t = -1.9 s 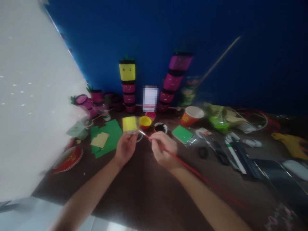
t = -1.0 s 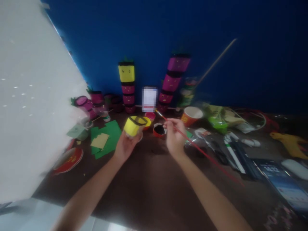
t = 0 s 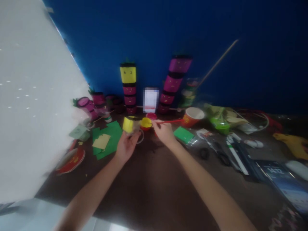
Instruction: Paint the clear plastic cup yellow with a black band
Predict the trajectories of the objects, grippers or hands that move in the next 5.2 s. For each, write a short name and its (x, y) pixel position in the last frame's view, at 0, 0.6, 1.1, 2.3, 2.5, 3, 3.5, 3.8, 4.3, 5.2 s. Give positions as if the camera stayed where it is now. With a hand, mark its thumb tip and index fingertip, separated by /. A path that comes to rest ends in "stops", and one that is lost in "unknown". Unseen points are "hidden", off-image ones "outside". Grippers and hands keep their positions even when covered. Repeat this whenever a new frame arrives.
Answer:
long red paintbrush: (168, 122) (194, 135) (191, 142) (179, 153) (180, 155) (181, 157) (178, 161) (178, 162) (178, 163) (177, 165)
left hand: (124, 131)/(133, 128) (127, 132)/(134, 128) (128, 132)/(134, 128) (129, 134)/(134, 128) (129, 133)/(134, 127) (129, 134)/(134, 129) (128, 133)/(132, 131) stops
right hand: (153, 121)/(151, 124) (164, 125)/(161, 126) (158, 129)/(155, 128) (153, 135)/(150, 132) (153, 134)/(150, 132) (153, 135)/(151, 134) (150, 139)/(147, 141) (150, 139)/(147, 141) (149, 141)/(147, 144) (151, 137)/(147, 135)

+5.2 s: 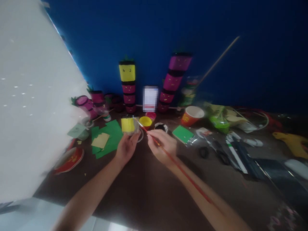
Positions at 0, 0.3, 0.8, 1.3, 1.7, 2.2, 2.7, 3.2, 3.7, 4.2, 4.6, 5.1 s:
long red paintbrush: (177, 164) (175, 166) (174, 169) (174, 170) (181, 163) (182, 165) (183, 166) (183, 166) (181, 165) (180, 166) (184, 144) (171, 122)
left hand: (126, 132)/(131, 128) (127, 132)/(131, 128) (126, 132)/(131, 128) (125, 131)/(129, 128) (125, 132)/(131, 127) (127, 132)/(133, 128) (127, 132)/(133, 128) (128, 132)/(133, 129) (124, 132)/(130, 128) (123, 132)/(129, 130) stops
right hand: (150, 136)/(146, 134) (150, 137)/(145, 135) (149, 140)/(144, 140) (147, 142)/(143, 141) (152, 135)/(148, 134) (151, 135)/(147, 133) (152, 136)/(147, 135) (151, 136)/(147, 137) (148, 139)/(145, 142) (148, 140)/(145, 141) (157, 124)/(155, 123) (154, 121)/(151, 123)

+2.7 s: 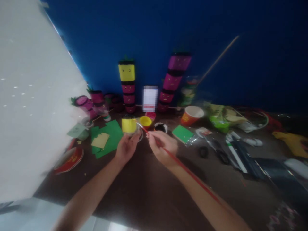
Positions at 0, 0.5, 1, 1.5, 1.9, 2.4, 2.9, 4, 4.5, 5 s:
long red paintbrush: (182, 165) (182, 166) (180, 165) (179, 165) (184, 143) (171, 122) (184, 123) (179, 149) (182, 158) (185, 160)
left hand: (127, 132)/(133, 128) (127, 132)/(133, 129) (124, 132)/(130, 128) (123, 131)/(129, 129) (120, 129)/(128, 127) (122, 129)/(129, 126) (123, 130)/(131, 126) stops
right hand: (151, 135)/(147, 135) (151, 136)/(146, 136) (148, 139)/(144, 141) (148, 139)/(144, 140) (157, 124)/(155, 123) (153, 121)/(151, 122) (159, 119)/(157, 121) (152, 132)/(148, 134) (153, 134)/(147, 133) (151, 138)/(146, 141)

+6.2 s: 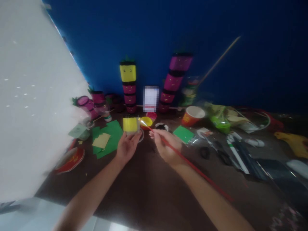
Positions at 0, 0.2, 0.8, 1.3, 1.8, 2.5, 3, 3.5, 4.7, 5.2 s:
long red paintbrush: (184, 159) (184, 159) (184, 162) (185, 166) (186, 167) (187, 170) (188, 170) (188, 174) (166, 119) (202, 130)
right hand: (156, 134)/(151, 131) (155, 134)/(150, 131) (153, 136)/(148, 134) (154, 136)/(150, 134) (153, 136)/(149, 134) (154, 138)/(149, 136) (155, 139)/(150, 138) (152, 141)/(148, 142) (152, 119)/(150, 121) (163, 120)/(161, 121)

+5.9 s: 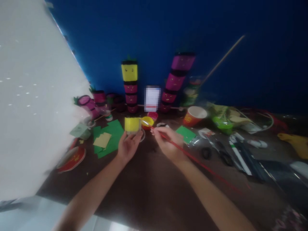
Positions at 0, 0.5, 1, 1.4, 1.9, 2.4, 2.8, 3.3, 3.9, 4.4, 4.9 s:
long red paintbrush: (188, 155) (187, 158) (185, 163) (185, 163) (188, 168) (191, 172) (186, 171) (180, 167) (183, 167) (188, 169) (185, 166)
right hand: (155, 131)/(153, 130) (151, 136)/(150, 139) (152, 138)/(150, 140) (152, 137)/(150, 140) (154, 134)/(151, 135) (153, 138)/(152, 142) (153, 136)/(150, 137) (153, 137)/(150, 138) (153, 136)/(149, 134) (154, 138)/(150, 138) (153, 136)/(149, 134)

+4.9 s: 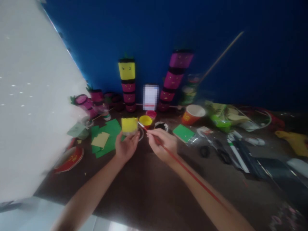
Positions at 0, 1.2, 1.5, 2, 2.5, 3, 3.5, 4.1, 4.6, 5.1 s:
long red paintbrush: (183, 165) (193, 144) (184, 134) (182, 125) (167, 120) (189, 128) (188, 170) (182, 169) (185, 170) (186, 171)
left hand: (123, 131)/(134, 129) (123, 128)/(126, 124) (129, 132)/(118, 124) (118, 127)/(127, 126) (121, 129)/(132, 127) (122, 129)/(133, 127) (121, 131)/(132, 127) (121, 131)/(131, 126) stops
right hand: (151, 135)/(146, 133) (168, 119)/(166, 115) (160, 121)/(160, 120) (157, 118)/(156, 120) (153, 119)/(153, 122) (160, 117)/(158, 120) (151, 137)/(147, 136) (148, 138)/(143, 136) (148, 142)/(143, 144) (149, 142)/(145, 146)

